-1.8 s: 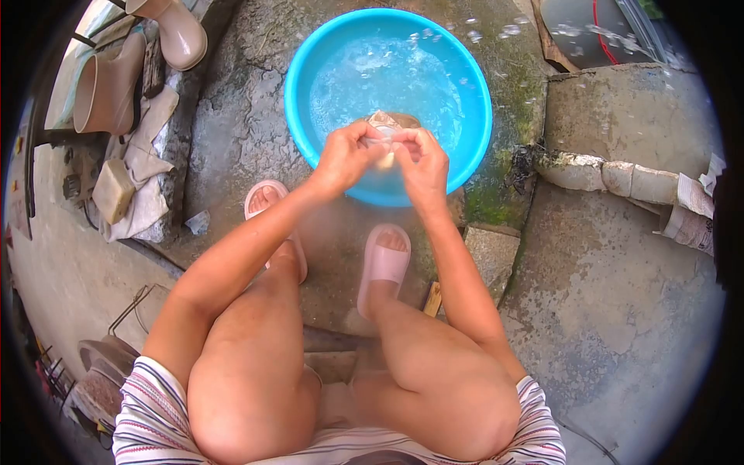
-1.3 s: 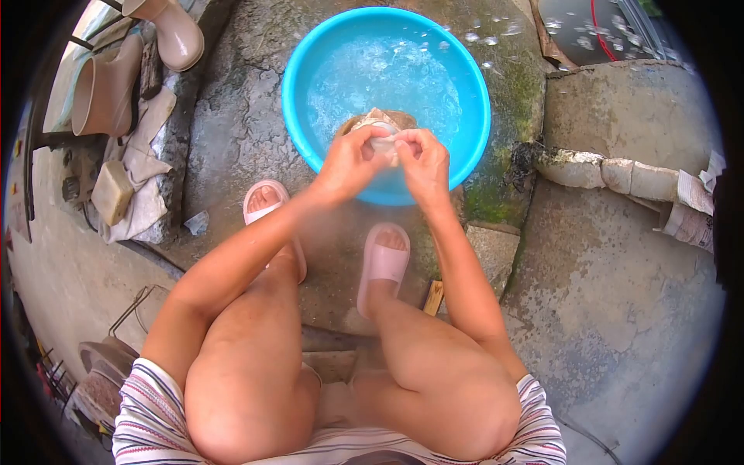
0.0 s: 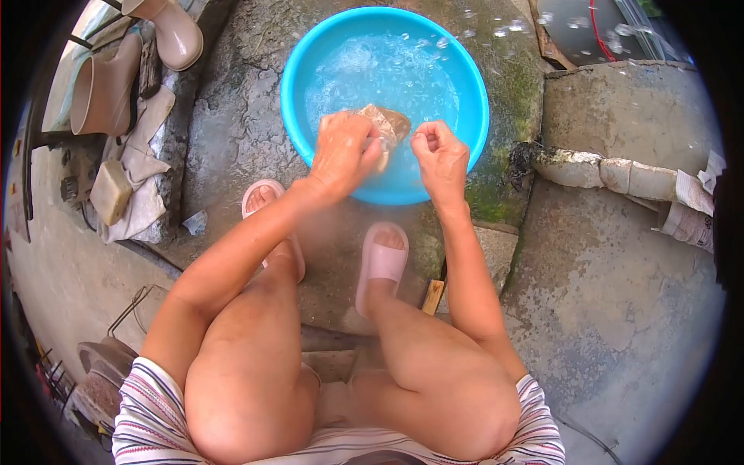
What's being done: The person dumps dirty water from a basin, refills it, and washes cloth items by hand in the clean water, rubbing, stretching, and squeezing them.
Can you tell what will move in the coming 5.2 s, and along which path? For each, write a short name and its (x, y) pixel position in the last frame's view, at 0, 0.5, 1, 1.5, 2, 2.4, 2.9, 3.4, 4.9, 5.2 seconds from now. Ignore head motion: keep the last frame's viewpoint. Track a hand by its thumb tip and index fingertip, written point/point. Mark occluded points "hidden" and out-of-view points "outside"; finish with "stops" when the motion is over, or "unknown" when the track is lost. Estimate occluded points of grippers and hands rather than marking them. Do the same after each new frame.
beige sock with cream toe and heel: (378, 135) (383, 145) (380, 149) (370, 143) (358, 137) (364, 144) (384, 137) (383, 127) (354, 118) (370, 105)
left hand: (376, 143)/(372, 136) (371, 136)/(369, 137) (369, 158)/(369, 161) (368, 154)/(366, 156) (338, 117)/(350, 123) (352, 117)/(366, 125) (376, 113)/(374, 125) (382, 130)/(377, 123) (340, 112)/(340, 97) (364, 119)/(354, 92)
right hand: (418, 134)/(419, 135) (551, 181)/(545, 183) unknown

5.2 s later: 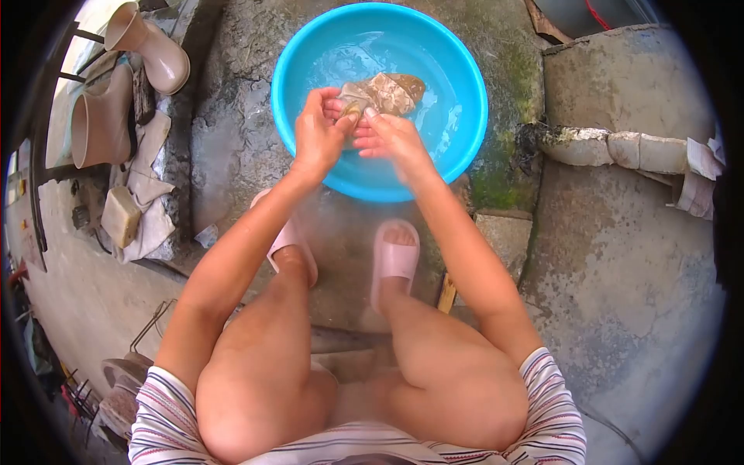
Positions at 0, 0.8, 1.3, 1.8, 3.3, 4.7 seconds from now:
beige sock with cream toe and heel: (358, 105) (377, 124) (375, 121) (374, 119) (351, 122) (412, 81)
left hand: (354, 119)/(341, 93) (362, 98)/(350, 114) (353, 96)/(348, 121) (351, 98)/(361, 114) (328, 108)/(343, 106) (383, 140)/(386, 121)
right hand: (367, 114)/(360, 120) (436, 95)/(422, 107) (397, 108)/(397, 107) (408, 106)/(396, 107) (407, 138)/(409, 133) (453, 58)/(442, 61)

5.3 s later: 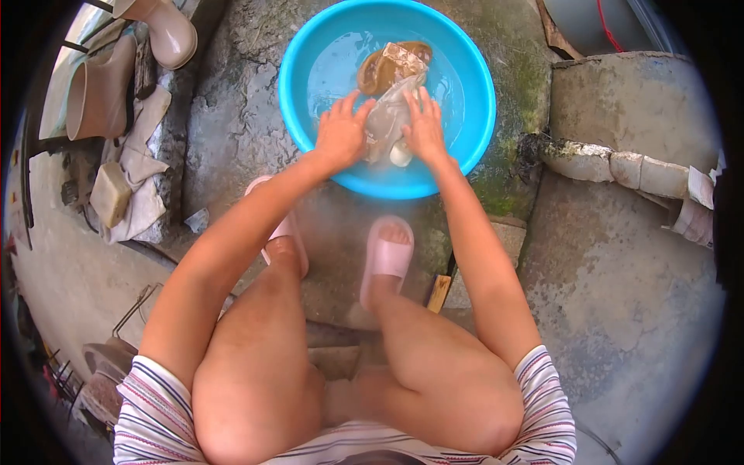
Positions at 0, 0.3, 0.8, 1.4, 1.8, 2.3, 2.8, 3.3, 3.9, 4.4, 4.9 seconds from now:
beige sock with cream toe and heel: (389, 121) (375, 130) (356, 129) (378, 149) (376, 129) (362, 119) (392, 132) (358, 127) (369, 104) (384, 123) (383, 121)
left hand: (362, 135)/(362, 108) (349, 155)/(339, 138) (358, 102)/(374, 116) (380, 121)/(386, 121) (351, 116)/(335, 107) (345, 102)/(342, 110) (361, 103)/(370, 112) (337, 101)/(348, 102) (344, 93)/(343, 79) (368, 110)/(354, 97) (374, 116)/(363, 90)
right hand: (410, 120)/(418, 91) (404, 151)/(406, 124) (342, 136)/(357, 121) (392, 112)/(398, 115) (404, 136)/(411, 112) (369, 126)/(371, 122) (424, 114)/(433, 119) (378, 114)/(367, 116) (408, 121)/(402, 124) (418, 103)/(395, 101) (412, 110)/(403, 113)

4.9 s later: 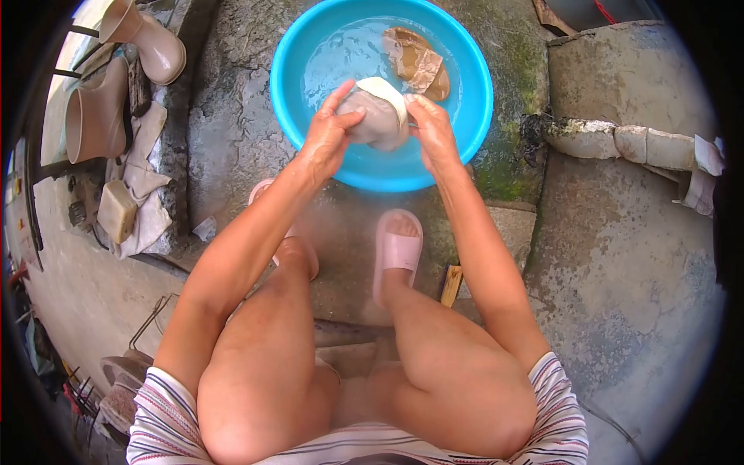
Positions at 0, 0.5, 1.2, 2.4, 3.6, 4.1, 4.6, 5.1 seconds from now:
left hand: (366, 110)/(354, 85) (379, 122)/(378, 98) (384, 122)/(384, 117) (365, 117)/(371, 102) (355, 116)/(360, 88) (384, 129)/(387, 107) (390, 125)/(387, 125) (382, 130)/(376, 129)
right hand: (405, 100)/(397, 104) (400, 117)/(401, 104) (390, 126)/(393, 122) (457, 111)/(449, 113) (384, 138)/(394, 123) (392, 134)/(397, 129) (403, 129)/(399, 127) (398, 135)/(398, 134)

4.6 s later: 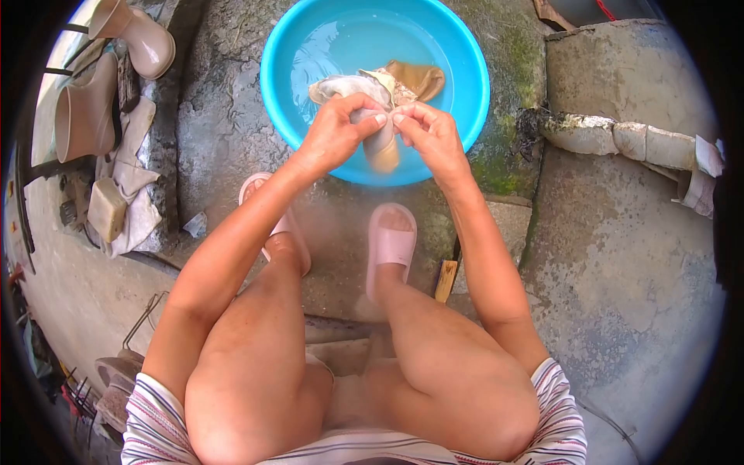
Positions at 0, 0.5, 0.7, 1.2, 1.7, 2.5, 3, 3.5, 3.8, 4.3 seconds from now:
beige sock with cream toe and heel: (369, 110) (364, 113) (365, 114) (367, 113) (363, 107) (362, 113) (352, 117) (360, 117) (369, 118) (355, 101)
left hand: (382, 117)/(380, 117) (375, 122)/(368, 121) (376, 125)/(370, 122) (376, 124)/(377, 122) (349, 127)/(362, 78) (359, 109)/(360, 95) (363, 117)/(362, 107) (369, 124)/(369, 116) (364, 120)/(367, 104) (352, 115)/(334, 51)
right hand: (396, 121)/(392, 119) (391, 127)/(391, 126) (392, 126)/(392, 127) (428, 112)/(423, 122) (515, 137)/(522, 137) (392, 110)/(396, 98) (378, 115)/(379, 109) (396, 118)/(397, 116) (447, 105)/(445, 105) (523, 128)/(536, 123)

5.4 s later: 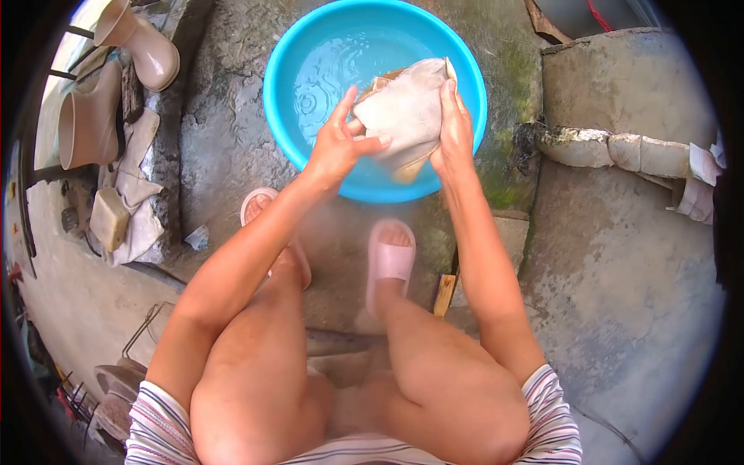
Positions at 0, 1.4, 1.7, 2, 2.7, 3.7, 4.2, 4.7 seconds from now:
beige sock with cream toe and heel: (406, 114) (386, 112) (367, 114) (345, 115) (355, 111) (350, 118) (364, 117) (370, 122)
left hand: (385, 138)/(362, 102) (316, 85)/(340, 84) (326, 89)/(352, 90) (343, 97)/(361, 101) (358, 115)/(363, 104) (352, 123)/(355, 112) (371, 130)/(368, 111) (380, 137)/(372, 115)
right hand: (455, 81)/(435, 69) (452, 89)/(437, 86) (431, 102)/(432, 95) (369, 125)/(369, 112) (376, 122)/(382, 118) (525, 141)/(527, 134) (387, 136)/(389, 126) (389, 136)/(390, 127)

